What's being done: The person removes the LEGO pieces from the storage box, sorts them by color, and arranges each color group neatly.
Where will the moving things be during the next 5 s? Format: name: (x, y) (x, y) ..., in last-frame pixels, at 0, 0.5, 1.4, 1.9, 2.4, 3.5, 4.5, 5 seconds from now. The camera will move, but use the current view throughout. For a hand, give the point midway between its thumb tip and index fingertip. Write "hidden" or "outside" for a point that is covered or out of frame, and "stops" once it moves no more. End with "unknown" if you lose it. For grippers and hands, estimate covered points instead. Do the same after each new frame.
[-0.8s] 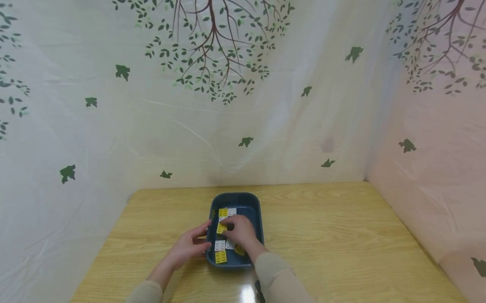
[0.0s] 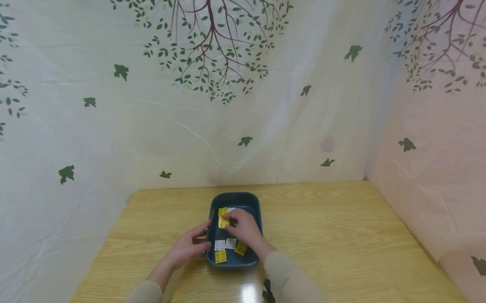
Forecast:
yellow square LEGO brick: (224, 222) (239, 215) (278, 221) (276, 225) stops
right hand: (224, 222) (240, 214) (279, 220) (278, 224) (278, 226) (260, 220) (223, 241) (220, 250)

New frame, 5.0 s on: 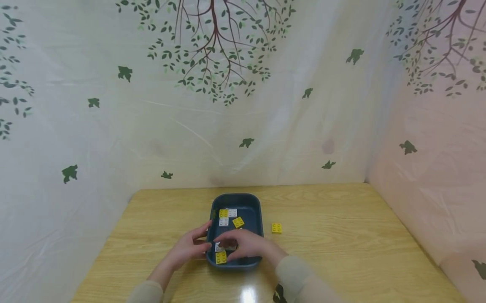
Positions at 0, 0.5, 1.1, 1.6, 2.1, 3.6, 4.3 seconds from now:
yellow square LEGO brick: (221, 258) (221, 258) (221, 258) (221, 258) (221, 257) (221, 243) (239, 237)
right hand: (221, 251) (221, 253) (221, 255) (221, 256) (220, 257) (221, 242) (239, 236)

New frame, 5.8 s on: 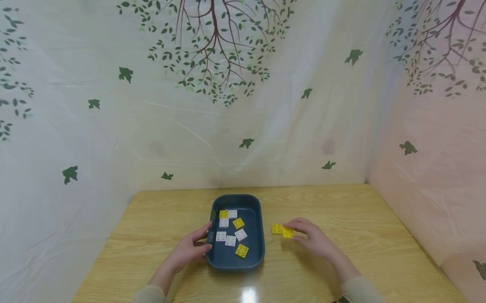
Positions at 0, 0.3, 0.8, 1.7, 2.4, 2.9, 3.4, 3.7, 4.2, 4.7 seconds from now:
right hand: (288, 231) (293, 230) (293, 230) (290, 228) (290, 228) (289, 227) (291, 226) (292, 224) (273, 221) (250, 221)

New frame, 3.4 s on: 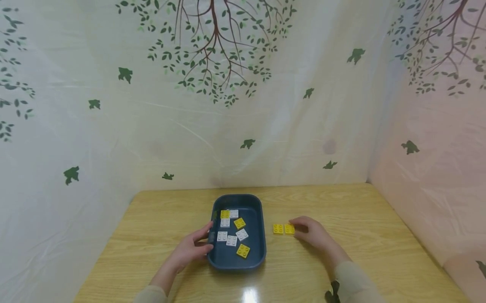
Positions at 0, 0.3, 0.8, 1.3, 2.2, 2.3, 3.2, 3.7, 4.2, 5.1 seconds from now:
yellow square LEGO brick: (243, 251) (243, 251) (243, 251) (243, 251) (243, 251) (243, 251) (243, 251) (243, 251) (243, 253) (240, 260)
right hand: (293, 227) (294, 224) (275, 222) (251, 222) (236, 239) (236, 240) (241, 251) (242, 252) (242, 254) (238, 260)

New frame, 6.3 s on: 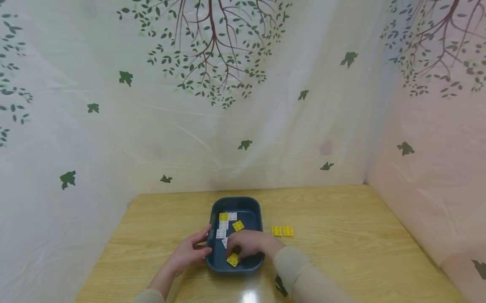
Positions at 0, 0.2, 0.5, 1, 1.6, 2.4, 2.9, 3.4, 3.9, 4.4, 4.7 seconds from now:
yellow square LEGO brick: (233, 259) (232, 258) (229, 254) (231, 248) (247, 238) (278, 229) (296, 230) stops
right hand: (233, 259) (232, 257) (230, 254) (231, 248) (247, 238) (279, 230) (296, 230) stops

